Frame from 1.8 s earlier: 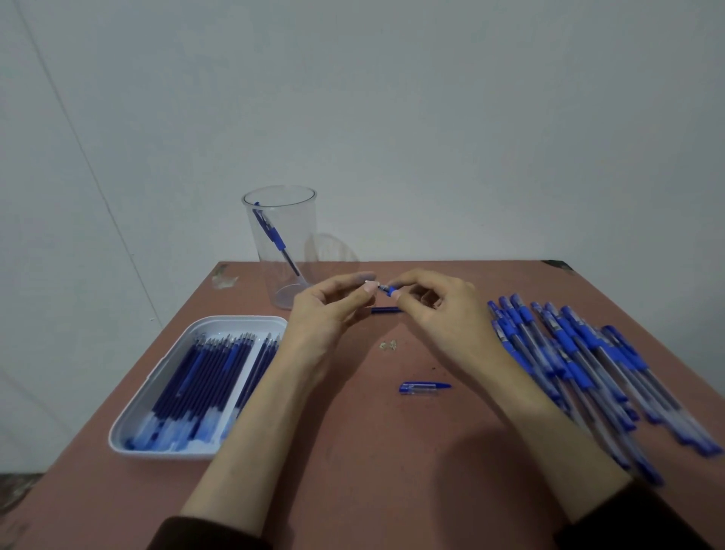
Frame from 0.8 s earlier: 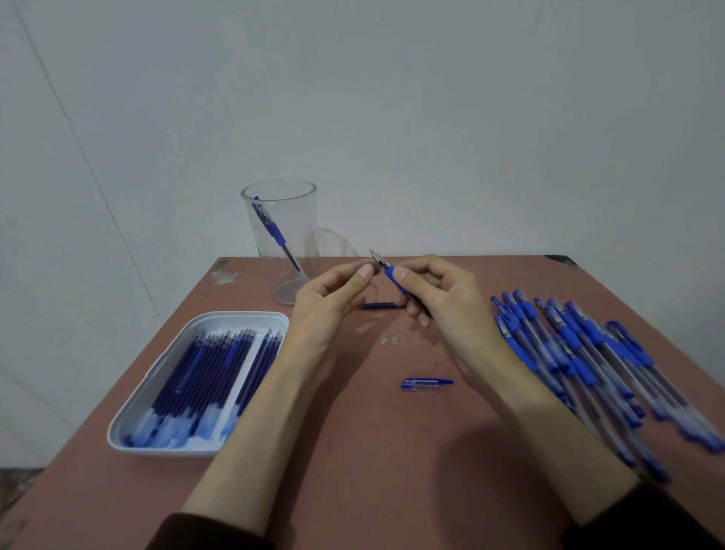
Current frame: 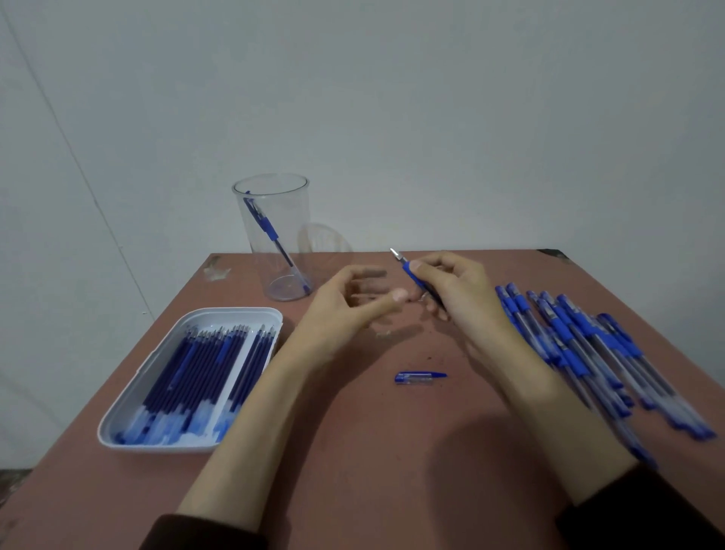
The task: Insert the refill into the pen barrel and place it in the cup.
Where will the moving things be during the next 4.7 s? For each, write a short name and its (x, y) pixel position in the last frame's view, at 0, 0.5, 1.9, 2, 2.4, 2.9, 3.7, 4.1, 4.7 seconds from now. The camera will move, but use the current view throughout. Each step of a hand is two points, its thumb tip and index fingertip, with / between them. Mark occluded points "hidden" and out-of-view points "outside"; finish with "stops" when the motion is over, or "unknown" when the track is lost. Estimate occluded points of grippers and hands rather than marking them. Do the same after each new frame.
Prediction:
blue gel pen: (426, 287) (421, 277) (424, 291) (426, 292) (413, 283) (278, 99) (266, 224) (269, 223) (286, 236)
clear pen cap with blue clip: (419, 376) (392, 329) hidden hidden hidden hidden hidden hidden hidden
left hand: (399, 297)/(393, 278) (405, 343)/(397, 330) (398, 310)/(394, 270) (397, 311)/(393, 271) (368, 297)/(374, 258) (305, 224)/(226, 180) (302, 229)/(251, 197) (301, 227)/(246, 194) (286, 243)/(264, 218)
right hand: (410, 263)/(407, 273) (413, 273)/(408, 271) (376, 279)/(393, 286) (378, 282)/(394, 285) (377, 268)/(375, 282) (272, 57)/(266, 50) (257, 199)/(257, 204) (259, 194)/(265, 196) (331, 181)/(317, 182)

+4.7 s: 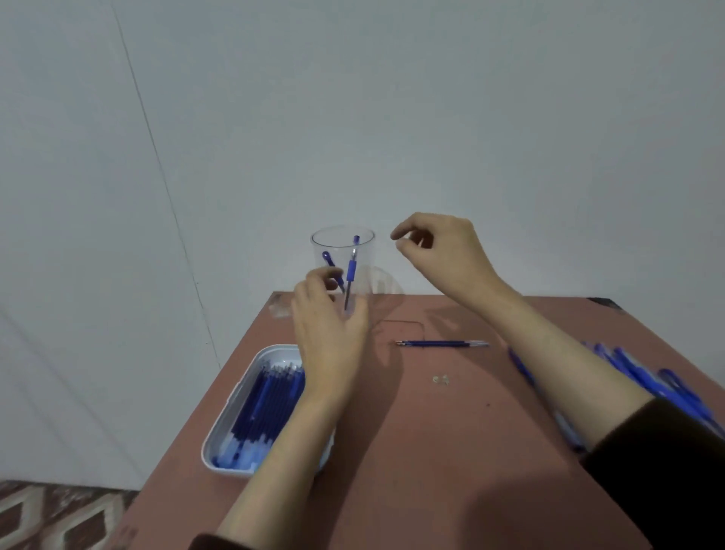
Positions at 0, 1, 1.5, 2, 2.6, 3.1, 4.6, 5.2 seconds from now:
blue gel pen: hidden (586, 377) (501, 320) (477, 351) (507, 334) (496, 330) (479, 347) (495, 333)
clear pen cap with blue clip: hidden hidden (462, 310) (440, 338) (462, 366) (486, 427) stops
small metal pen tip: hidden hidden hidden hidden (476, 318) (453, 310) (419, 335) hidden
left hand: (362, 293)/(344, 271) (479, 365)/(492, 362) (429, 341)/(440, 323) (423, 334)/(437, 327) (448, 357)/(454, 355) (450, 337)/(461, 334) (423, 321)/(427, 332) (453, 398)/(477, 374)
right hand: (402, 239)/(389, 240) (560, 357)/(578, 359) (474, 313)/(451, 306) (439, 336)/(432, 340) (490, 332)/(482, 315) (463, 321)/(452, 322) (449, 350)/(452, 344) (472, 328)/(473, 322)

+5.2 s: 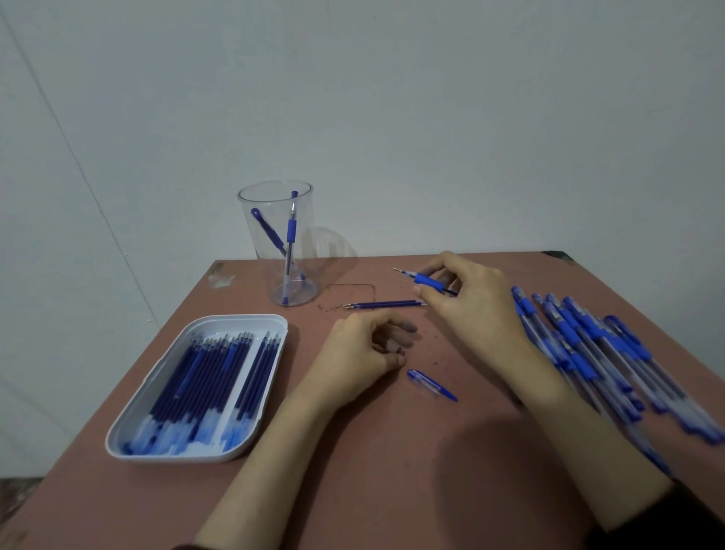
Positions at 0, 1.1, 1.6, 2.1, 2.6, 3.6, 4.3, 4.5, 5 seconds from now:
blue gel pen: (439, 287) (442, 288) (459, 281) (457, 281) (455, 282) (378, 325) (385, 321) (397, 307) (427, 288)
blue ink refill: hidden (357, 279) (363, 276) (399, 292) (406, 297) (387, 297) stops
blue ink refill: hidden hidden hidden hidden hidden (251, 378) (243, 344) (297, 280) (340, 265)
left hand: (397, 358)/(421, 332) (321, 270)/(321, 273) (329, 268)/(328, 268) (369, 292)/(376, 286) (380, 302)/(384, 291) (262, 356)/(250, 356) (248, 338)/(240, 350) (278, 249)/(286, 260) (338, 260)/(325, 253)
right hand: (416, 284)/(417, 277) (432, 294)/(421, 286) (451, 285)/(441, 278) (447, 285)/(439, 278) (445, 288)/(436, 281) (368, 333)/(358, 324) (372, 327)/(363, 321) (388, 313)/(378, 311) (419, 291)/(409, 286)

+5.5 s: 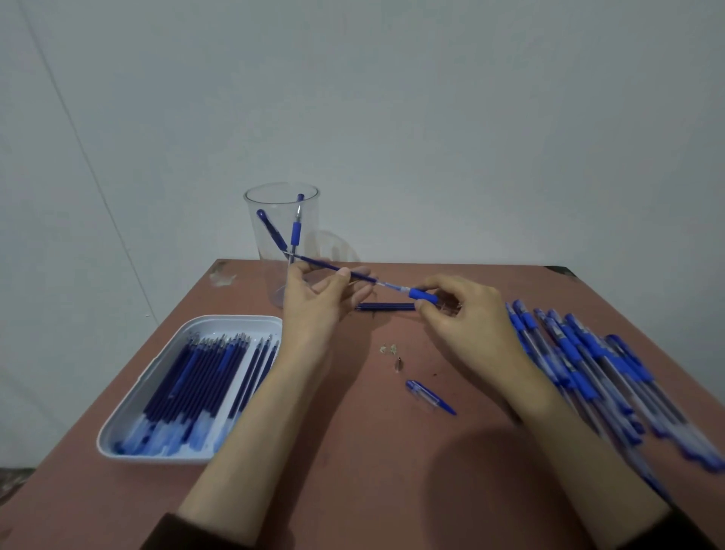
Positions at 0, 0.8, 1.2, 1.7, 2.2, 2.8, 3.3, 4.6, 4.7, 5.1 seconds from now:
blue gel pen: (432, 298) (430, 301) (426, 297) (445, 300) (428, 304) (418, 305) (405, 310) (413, 319) (424, 314) (451, 306)
small metal pen tip: (399, 364) (399, 364) (399, 364) (383, 324) (367, 283) (380, 288) (372, 283) (377, 280) (391, 276) (421, 263)
blue ink refill: (343, 271) (348, 277) (367, 273) (428, 250) (390, 288) hidden hidden hidden hidden hidden
left hand: (345, 267)/(334, 257) (347, 272)/(334, 261) (385, 287)/(380, 276) (406, 363)/(415, 351) (372, 289)/(372, 278) (384, 296)/(372, 268) (385, 281)/(402, 287) (387, 284)/(400, 288) (396, 297)/(399, 286) (429, 398)/(432, 382)
right hand: (421, 301)/(409, 293) (418, 302)/(408, 294) (409, 298)/(400, 290) (433, 274)/(423, 268) (408, 303)/(401, 298) (400, 302)/(388, 301) (390, 297)/(374, 301) (394, 301)/(377, 311) (405, 292)/(393, 301) (431, 278)/(422, 283)

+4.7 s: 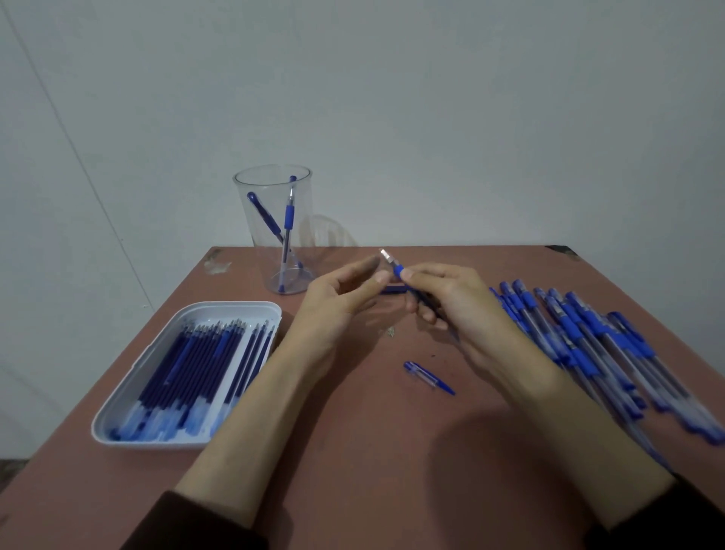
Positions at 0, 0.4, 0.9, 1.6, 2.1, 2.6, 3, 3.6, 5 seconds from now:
blue gel pen: (421, 295) (449, 286) (436, 284) (432, 297) (435, 295) (434, 287) (373, 197) (260, 204) (293, 228)
clear pen cap with blue clip: (428, 376) (426, 370) (366, 281) hidden hidden hidden hidden hidden hidden
small metal pen tip: (386, 256) (417, 242) (396, 280) hidden hidden hidden hidden hidden hidden
left hand: (392, 278)/(395, 266) (427, 378)/(431, 363) (377, 291)/(377, 274) (410, 311)/(409, 275) (404, 310)/(405, 273) (392, 306)/(396, 266) (303, 218)/(217, 158) (301, 226)/(249, 192) (406, 315)/(422, 290)
right hand: (402, 273)/(389, 282) (428, 258)/(418, 263) (422, 285)/(407, 280) (379, 284)/(394, 308) (378, 285)/(410, 270) (391, 267)/(405, 282) (359, 159)/(362, 155) (259, 173)/(247, 164) (493, 282)/(494, 287)

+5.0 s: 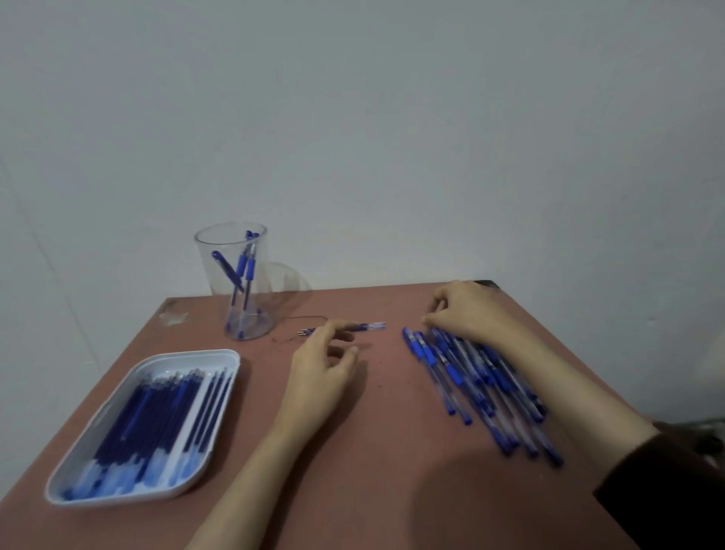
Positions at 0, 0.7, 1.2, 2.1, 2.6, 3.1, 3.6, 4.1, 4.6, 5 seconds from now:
blue gel pen: hidden hidden hidden (474, 340) (441, 306) (360, 335) (371, 341) (388, 331) (355, 356) (354, 354)
clear pen cap with blue clip: hidden hidden hidden hidden (411, 282) (324, 331) (328, 336) (363, 403) (359, 399) (359, 399)
left hand: (354, 352)/(365, 329) (347, 356)/(359, 341) (346, 356)/(358, 341) (348, 356)/(359, 341) (339, 345)/(348, 328) (310, 324)/(314, 310) (323, 329)/(326, 324) (370, 390)/(365, 388) (328, 326)/(342, 304) (323, 320)/(336, 321)
right hand: (427, 317)/(428, 321) (433, 340)/(461, 338) (440, 333)/(455, 335) (442, 321)/(465, 328) (421, 300)/(428, 299) (332, 331)/(332, 329) (337, 343)/(337, 329) (367, 328)/(365, 327) (337, 328)/(321, 346) (333, 325)/(316, 343)

